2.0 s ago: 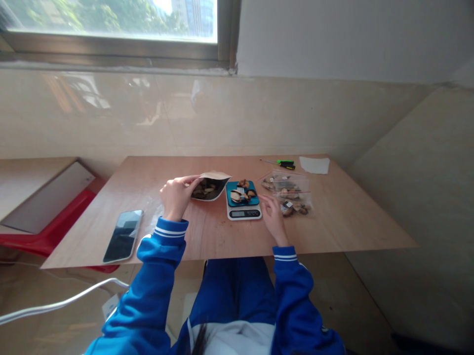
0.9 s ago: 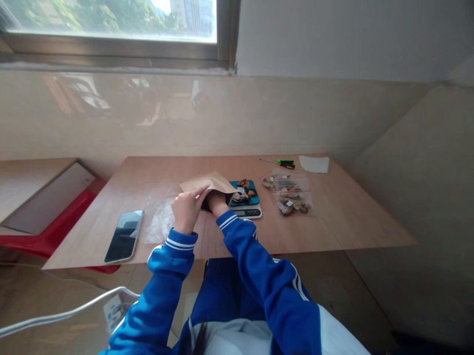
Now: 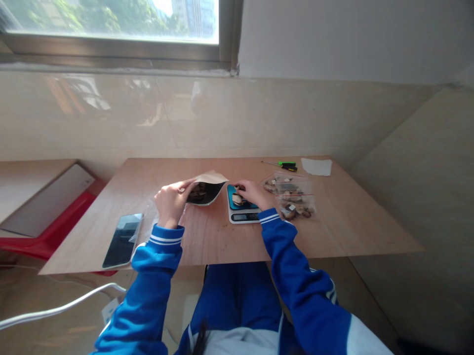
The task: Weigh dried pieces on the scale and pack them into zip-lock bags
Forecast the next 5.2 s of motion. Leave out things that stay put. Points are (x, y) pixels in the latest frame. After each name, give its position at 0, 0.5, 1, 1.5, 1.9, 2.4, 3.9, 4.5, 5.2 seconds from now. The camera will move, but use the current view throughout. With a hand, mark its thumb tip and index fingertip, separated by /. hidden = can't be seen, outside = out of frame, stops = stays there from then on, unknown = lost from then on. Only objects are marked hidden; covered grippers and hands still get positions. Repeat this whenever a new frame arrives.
clear zip-lock bag: hidden hidden hidden hidden hidden (167, 222) (213, 224) (220, 221) (227, 213)
handful of dried slices: (238, 198) (238, 198) (238, 198) (238, 198) (238, 198) (238, 198) (238, 199) (241, 197) (248, 181)
left hand: (196, 183)/(192, 181) (197, 183)/(193, 181) (199, 184)/(194, 183) (202, 194)/(199, 189) (201, 205)/(202, 199) (172, 226)/(173, 223) (203, 221)/(202, 222) (208, 220)/(206, 220) (218, 209)/(217, 210)
right hand: (237, 190)/(231, 185) (255, 187)/(244, 181) (257, 188)/(243, 183) (203, 206)/(196, 203) (214, 241)/(202, 236) (235, 248)/(224, 244) (236, 203)/(237, 192) (241, 203)/(240, 191) (248, 190)/(249, 178)

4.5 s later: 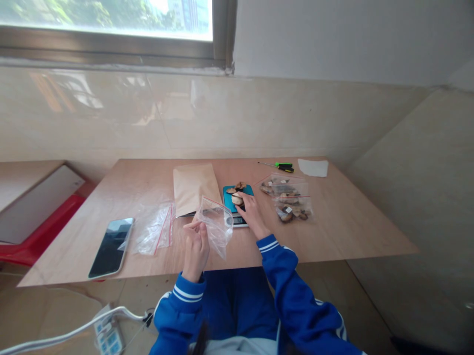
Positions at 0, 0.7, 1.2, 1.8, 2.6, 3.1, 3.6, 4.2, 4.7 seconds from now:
clear zip-lock bag: (215, 226) (222, 217) (221, 219) (216, 220) (218, 223) (219, 224) (208, 233) (192, 245) (209, 239)
handful of dried slices: (237, 200) (243, 184) (223, 211) (220, 218) (222, 221) (222, 221) (211, 231) (195, 246) (211, 239)
left hand: (202, 225)/(200, 225) (213, 213)/(212, 214) (209, 215)/(209, 211) (198, 220)/(198, 218) (202, 224)/(200, 220) (203, 222)/(200, 218) unknown
right hand: (237, 205)/(236, 193) (243, 193)/(244, 181) (223, 213)/(221, 197) (249, 220)/(250, 217) (231, 190)/(230, 183) (232, 188)/(232, 182) (238, 204)/(234, 194) (211, 239)/(212, 231) (234, 224)/(233, 217)

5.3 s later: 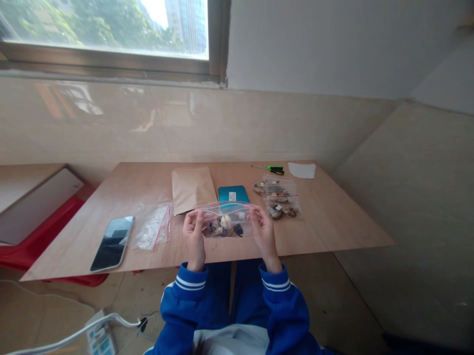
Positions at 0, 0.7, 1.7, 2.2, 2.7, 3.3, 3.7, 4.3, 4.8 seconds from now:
clear zip-lock bag: (224, 222) (234, 226) (232, 229) (230, 228) (230, 223) (229, 226) (229, 225) (230, 226) (232, 229)
handful of dried slices: (226, 224) (237, 226) (235, 228) (234, 226) (231, 225) (231, 226) (231, 225) (230, 227) (232, 230)
left hand: (202, 212)/(204, 216) (207, 213)/(208, 214) (204, 218)/(203, 215) (202, 217)/(199, 217) (206, 214)/(209, 218) (202, 217)/(203, 219) (209, 216)/(209, 216) (211, 216)/(211, 218) (217, 223)/(217, 222)
right hand: (251, 210)/(245, 207) (267, 210)/(262, 212) (266, 210)/(262, 212) (265, 210)/(260, 211) (254, 212)/(250, 212) (256, 214)/(254, 217) (250, 215)/(249, 207) (248, 220)/(246, 221) (249, 219)/(248, 220)

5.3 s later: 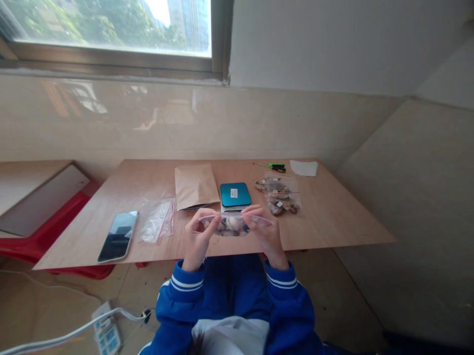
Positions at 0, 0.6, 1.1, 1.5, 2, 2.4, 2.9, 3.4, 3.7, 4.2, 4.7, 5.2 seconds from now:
clear zip-lock bag: (233, 224) (232, 228) (231, 227) (229, 228) (230, 228) (228, 228) (228, 226) (224, 225) (226, 225) (224, 225) (266, 220) (284, 211)
handful of dried slices: (234, 225) (233, 230) (232, 229) (229, 231) (230, 232) (228, 230) (229, 227) (223, 228) (227, 227) (224, 225) (266, 220) (283, 213)
left hand: (220, 217)/(218, 217) (227, 221)/(226, 223) (224, 219)/(224, 221) (225, 220)/(225, 220) (225, 222)/(226, 222) (225, 223)/(226, 222) (222, 221)/(222, 220) (221, 220)/(222, 219) (222, 220)/(224, 220) (216, 217)/(217, 217) (204, 210)/(216, 215) (194, 208)/(195, 202)
right hand: (244, 217)/(244, 219) (240, 222)/(236, 216) (237, 218)/(237, 219) (233, 224)/(232, 212) (234, 223)/(234, 221) (237, 221)/(235, 216) (236, 214)/(234, 221) (228, 220)/(227, 220) (233, 214)/(230, 221) (234, 214)/(231, 219) (273, 205)/(268, 207) (288, 206)/(293, 196)

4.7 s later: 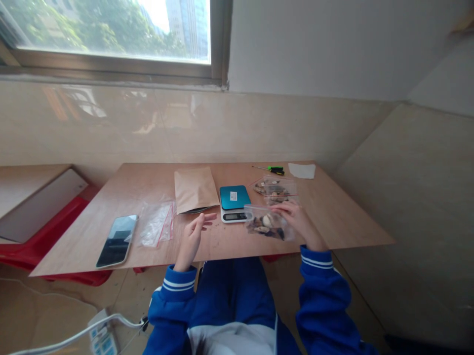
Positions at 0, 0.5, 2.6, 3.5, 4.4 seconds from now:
clear zip-lock bag: (267, 223) (283, 214) (284, 207) stops
handful of dried slices: (267, 223) (283, 215) (285, 207) stops
bunch of dark-skinned dried slices: hidden hidden (202, 207) (238, 187) (233, 194)
left hand: (204, 213)/(216, 218) (195, 211)/(195, 205) (198, 196)/(201, 192) (193, 178)/(194, 178) (194, 182)/(194, 181)
right hand: (273, 208)/(267, 210) (288, 208)/(293, 198) (205, 207)/(197, 208) (240, 187)/(236, 186) (241, 188)/(239, 182)

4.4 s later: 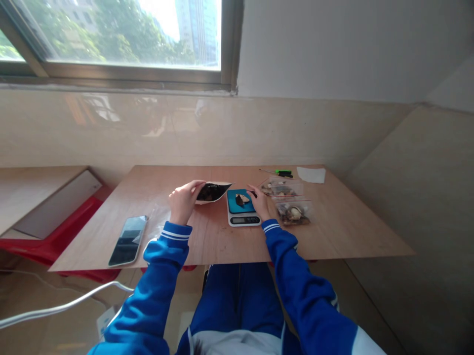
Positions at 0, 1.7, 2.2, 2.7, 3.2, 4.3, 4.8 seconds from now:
bunch of dark-skinned dried slices: hidden hidden (214, 207) (248, 197) (251, 201) (245, 194) (248, 192)
left hand: (203, 185)/(202, 184) (211, 205)/(212, 203) (208, 199)/(208, 199) (204, 187)/(202, 189) (203, 189)/(202, 190) (203, 191)/(202, 193) (207, 195)/(208, 194)
right hand: (248, 191)/(246, 185) (205, 204)/(199, 205) (218, 210)/(208, 211) (252, 200)/(250, 196) (251, 206)/(245, 204) (242, 188)/(241, 188) (248, 195)/(234, 193)

